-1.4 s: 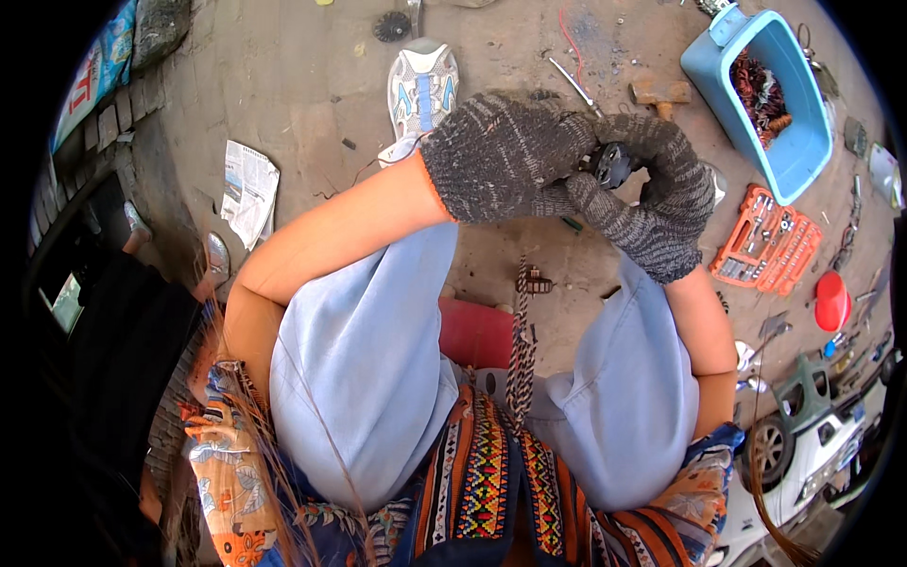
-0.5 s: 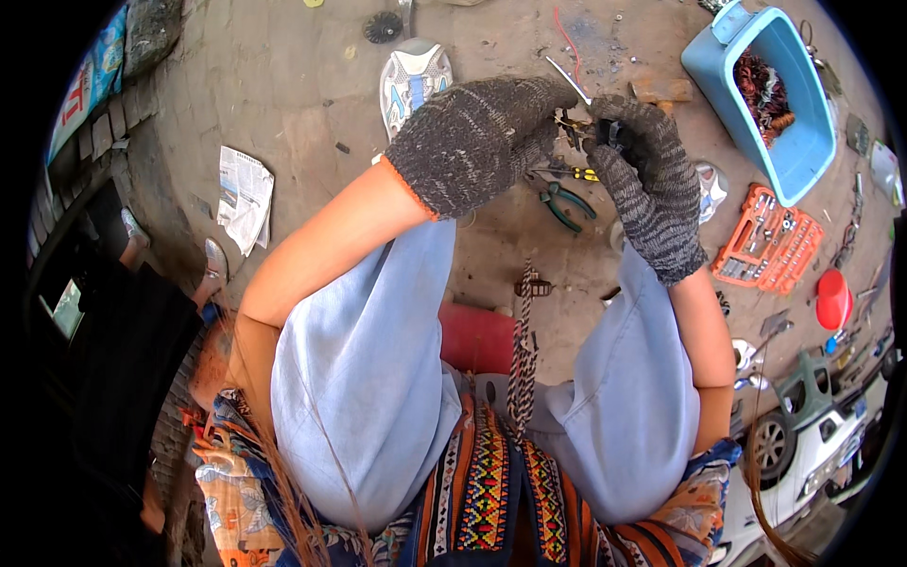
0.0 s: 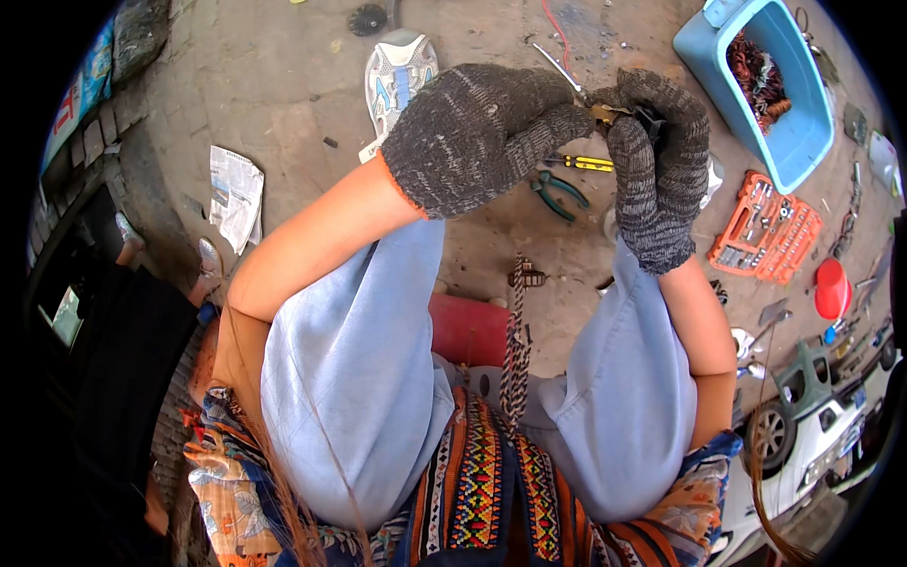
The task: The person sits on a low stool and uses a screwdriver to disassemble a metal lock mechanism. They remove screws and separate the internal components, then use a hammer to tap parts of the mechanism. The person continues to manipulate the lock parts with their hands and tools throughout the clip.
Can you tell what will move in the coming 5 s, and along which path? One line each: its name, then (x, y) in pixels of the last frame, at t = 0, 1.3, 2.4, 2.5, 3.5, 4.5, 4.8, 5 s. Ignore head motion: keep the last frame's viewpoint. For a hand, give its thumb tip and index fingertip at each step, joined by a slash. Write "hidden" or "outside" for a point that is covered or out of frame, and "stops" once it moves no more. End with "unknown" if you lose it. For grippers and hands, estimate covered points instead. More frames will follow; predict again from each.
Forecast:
small black metal lock mechanism: (638, 119) (632, 131) (606, 153) (606, 154) (582, 173) (579, 166) stops
left hand: (532, 131)/(560, 114) (560, 131)/(584, 91) (546, 151)/(585, 113) (544, 160)/(583, 119) (523, 181)/(555, 152) (526, 175)/(556, 141) (531, 176)/(556, 143) (537, 176)/(560, 141)
right hand: (612, 126)/(628, 84) (595, 156)/(619, 91) (582, 185)/(604, 120) (581, 185)/(604, 120) (574, 202)/(584, 147) (573, 193)/(581, 133) stops

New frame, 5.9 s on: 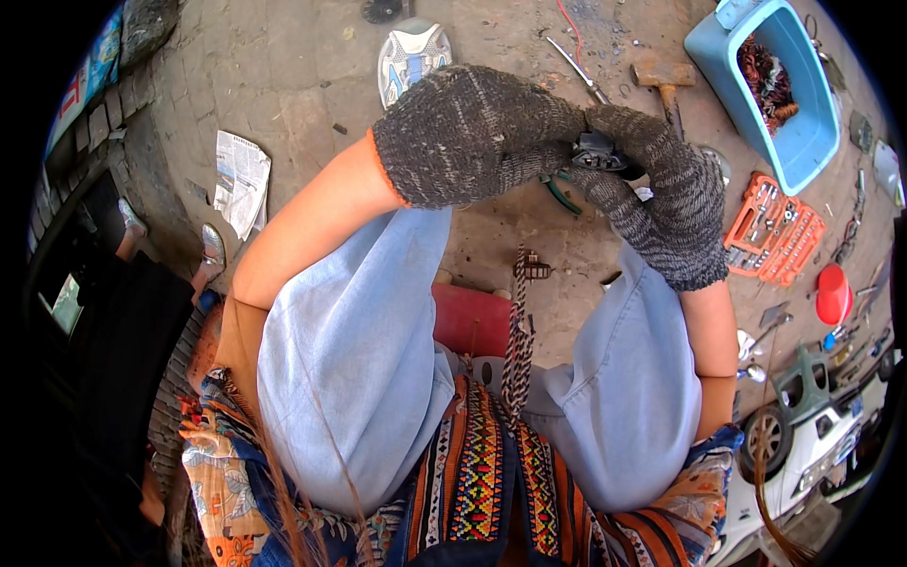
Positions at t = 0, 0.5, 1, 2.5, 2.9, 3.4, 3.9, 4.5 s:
small black metal lock mechanism: (598, 152) (595, 148) (596, 145) (538, 73) (545, 71) (540, 77) (537, 88) (518, 86)
green-handled screwdriver: hidden hidden hidden (693, 137) (683, 140) (650, 138) (593, 116) (588, 88)
left hand: (539, 156)/(565, 126) (536, 155)/(572, 117) (536, 146)/(570, 111) (519, 92)/(529, 49) (533, 100)/(533, 62) (519, 95)/(526, 61) (522, 98)/(523, 84) (501, 75)/(515, 74)
right hand: (587, 180)/(595, 125) (585, 172)/(594, 114) (587, 169)/(594, 110) (706, 159)/(733, 128) (701, 166)/(709, 138) (681, 173)/(669, 138) (597, 127)/(591, 103) (582, 97)/(571, 84)

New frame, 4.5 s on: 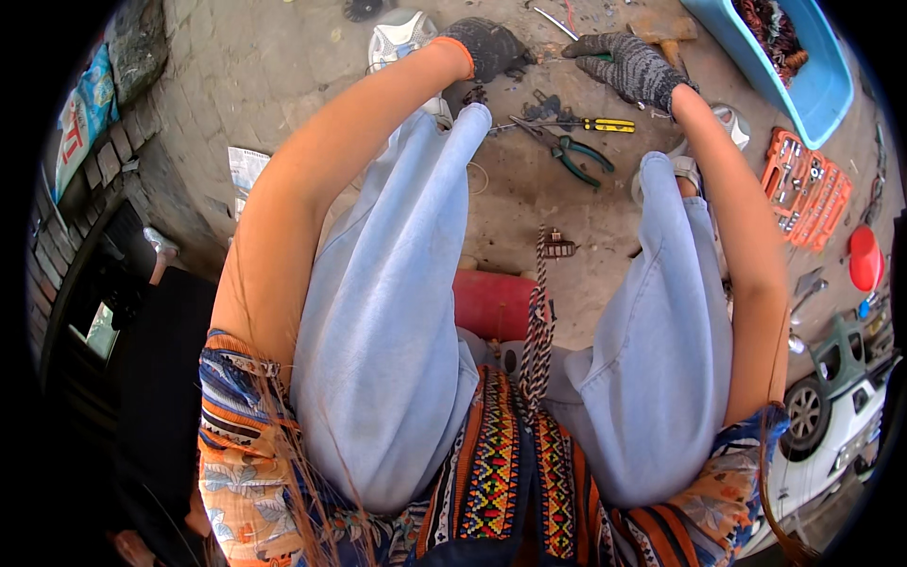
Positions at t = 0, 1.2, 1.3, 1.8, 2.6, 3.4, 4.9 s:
small black metal lock mechanism: (519, 62) (519, 48) (516, 47) (510, 40) hidden (544, 53) (539, 52)
green-handled screwdriver: (588, 55) hidden hidden hidden hidden (568, 86) hidden
left hand: (500, 54)/(514, 50) (510, 48)/(502, 37) (509, 49)/(501, 37) (493, 45)/(484, 39) (512, 59)/(521, 49) (514, 57)/(516, 51) (504, 60)/(507, 53)
right hand: (583, 64)/(571, 53) (549, 89)/(548, 79) (545, 91)/(544, 83) (505, 97)/(511, 89) (545, 49)/(548, 45) (560, 89)/(558, 70) (538, 80)/(542, 80)

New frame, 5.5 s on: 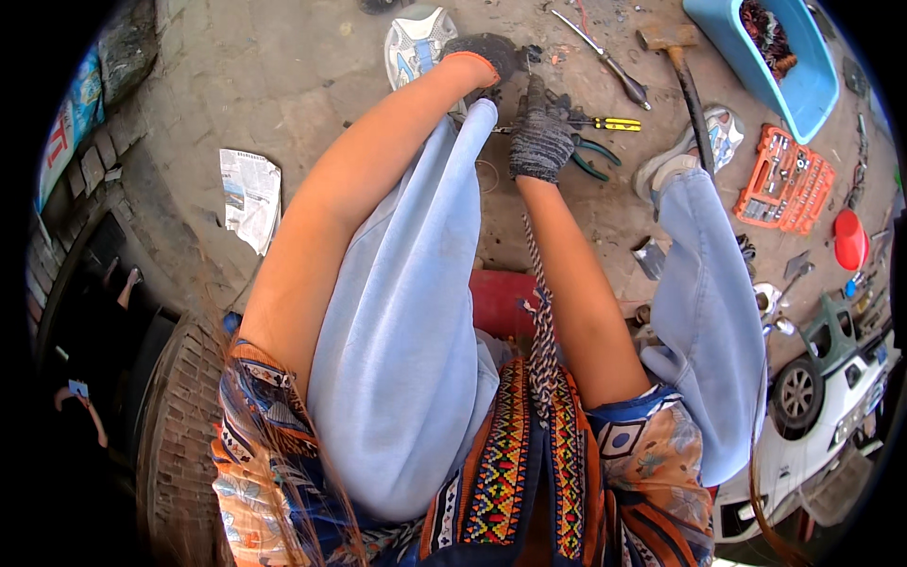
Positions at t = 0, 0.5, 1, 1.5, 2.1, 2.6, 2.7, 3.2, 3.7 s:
small black metal lock mechanism: (527, 57) (550, 57) (501, 64) (492, 114) (547, 133) (550, 136) (549, 136) (539, 139) (536, 140)
green-handled screwdriver: (530, 77) (572, 82) (561, 75) (503, 100) stops
left hand: (498, 70)/(504, 58) (515, 66)/(519, 55) (473, 81)/(466, 58) (472, 152)/(506, 127) (511, 175)/(539, 174) (495, 172)/(532, 168) (495, 175)/(531, 171) (497, 177)/(528, 169) (492, 174)/(523, 163)
right hand: (528, 102)/(541, 81) (580, 87)/(573, 74) (616, 89)/(583, 64) (611, 134)/(596, 72) (567, 149)/(552, 106) (569, 137)/(548, 113) (567, 137)/(545, 116) (556, 138)/(532, 119) (552, 140)/(530, 116)

